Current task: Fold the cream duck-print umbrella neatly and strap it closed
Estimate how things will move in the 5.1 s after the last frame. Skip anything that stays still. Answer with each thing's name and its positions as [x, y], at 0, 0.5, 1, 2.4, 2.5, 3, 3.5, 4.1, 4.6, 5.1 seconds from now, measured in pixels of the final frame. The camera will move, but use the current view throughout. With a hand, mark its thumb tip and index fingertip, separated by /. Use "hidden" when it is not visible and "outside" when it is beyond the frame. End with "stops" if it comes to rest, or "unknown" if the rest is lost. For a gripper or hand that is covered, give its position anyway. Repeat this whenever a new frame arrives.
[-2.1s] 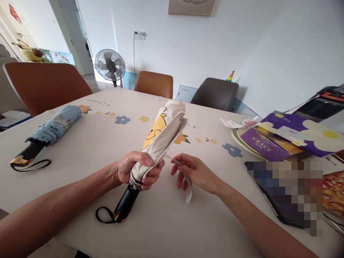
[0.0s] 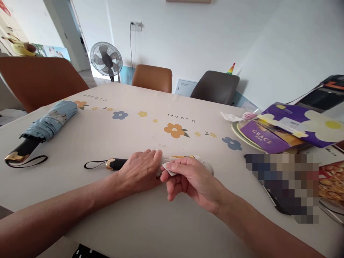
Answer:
cream duck-print folding umbrella: [162, 163] [157, 154] [139, 131] [164, 168] [165, 168] [160, 164] [172, 172] [170, 170] [161, 193] [127, 250]
left hand: [163, 171]/[156, 166] [156, 165]/[153, 158] [145, 138]/[145, 134] [167, 174]/[167, 158] [169, 176]/[166, 162] [155, 171]/[154, 163] [158, 165]/[170, 165] [156, 160]/[173, 158] unknown
right hand: [167, 164]/[165, 178] [167, 165]/[169, 178] [161, 173]/[161, 181] [174, 165]/[162, 158] [174, 168]/[163, 158] [199, 135]/[199, 126] [172, 195]/[168, 160] [175, 184]/[174, 171] [185, 185]/[170, 179] [146, 225]/[129, 216]

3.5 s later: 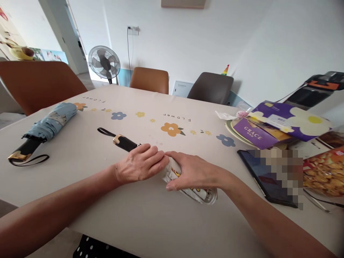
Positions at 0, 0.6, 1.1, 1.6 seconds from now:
cream duck-print folding umbrella: [168, 166] [166, 164] [158, 186] [127, 236]
left hand: [155, 161]/[166, 160] [153, 156]/[169, 153] unknown
right hand: [168, 186]/[164, 156] [172, 177]/[170, 166] [180, 177]/[167, 173] [144, 212]/[128, 205]

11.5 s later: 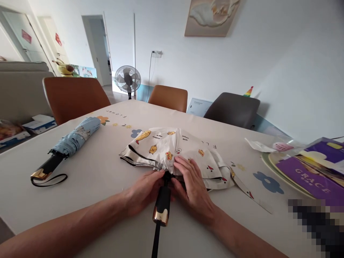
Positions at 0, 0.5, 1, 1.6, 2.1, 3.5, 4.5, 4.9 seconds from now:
cream duck-print folding umbrella: [172, 154] [171, 156] [172, 157] [168, 158] [171, 159] [165, 159] [167, 159] [163, 159]
right hand: [176, 178]/[173, 164] [182, 178]/[179, 164] [177, 180]/[173, 168] [186, 173]/[178, 163] [229, 144]/[221, 139] [196, 163]/[187, 157] [208, 148]/[212, 157] [185, 121]/[186, 124]

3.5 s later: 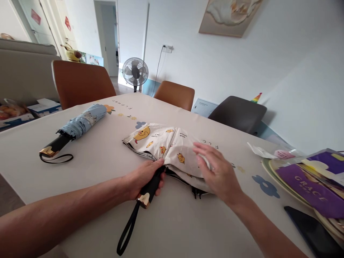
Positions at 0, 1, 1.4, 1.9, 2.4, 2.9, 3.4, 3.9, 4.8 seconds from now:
cream duck-print folding umbrella: [169, 150] [171, 151] [168, 150] [162, 148] [163, 149] [169, 150] [168, 154] stops
left hand: [166, 158]/[163, 171] [167, 158]/[163, 171] [165, 160]/[163, 172] [170, 159]/[163, 173] [164, 161]/[164, 176] [163, 161]/[165, 175] [164, 163]/[166, 178] [168, 165]/[165, 181] [166, 166]/[164, 183]
right hand: [200, 157]/[191, 151] [213, 144]/[216, 153] [195, 114]/[196, 117] [159, 114]/[160, 115] [139, 78]/[139, 86] [156, 113]/[154, 110] [161, 142]/[159, 137] [160, 144]/[159, 139] [159, 134]/[158, 139]

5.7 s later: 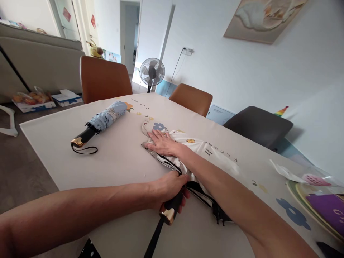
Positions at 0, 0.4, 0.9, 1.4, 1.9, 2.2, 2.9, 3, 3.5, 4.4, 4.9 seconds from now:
cream duck-print folding umbrella: [184, 159] [186, 161] [191, 158] [187, 154] [189, 156] [190, 156] [192, 156] [193, 156] [189, 155] [215, 187] [202, 178]
left hand: [190, 175]/[186, 191] [186, 173]/[185, 188] [184, 165]/[182, 177] [184, 164]/[182, 175] [184, 165]/[182, 177] [186, 165]/[182, 176] [186, 165]/[183, 175] [185, 165]/[184, 175] [183, 166]/[183, 175] [198, 193]/[204, 216] [195, 189]/[189, 209]
right hand: [146, 143]/[148, 132] [169, 120]/[169, 114] [239, 159]/[229, 156] [236, 168]/[229, 164] [246, 161]/[246, 166] [248, 158]/[243, 161] [248, 140]/[252, 142] [242, 133]/[249, 134] [219, 143]/[217, 145] [245, 149]/[242, 148] [220, 145]/[231, 157]

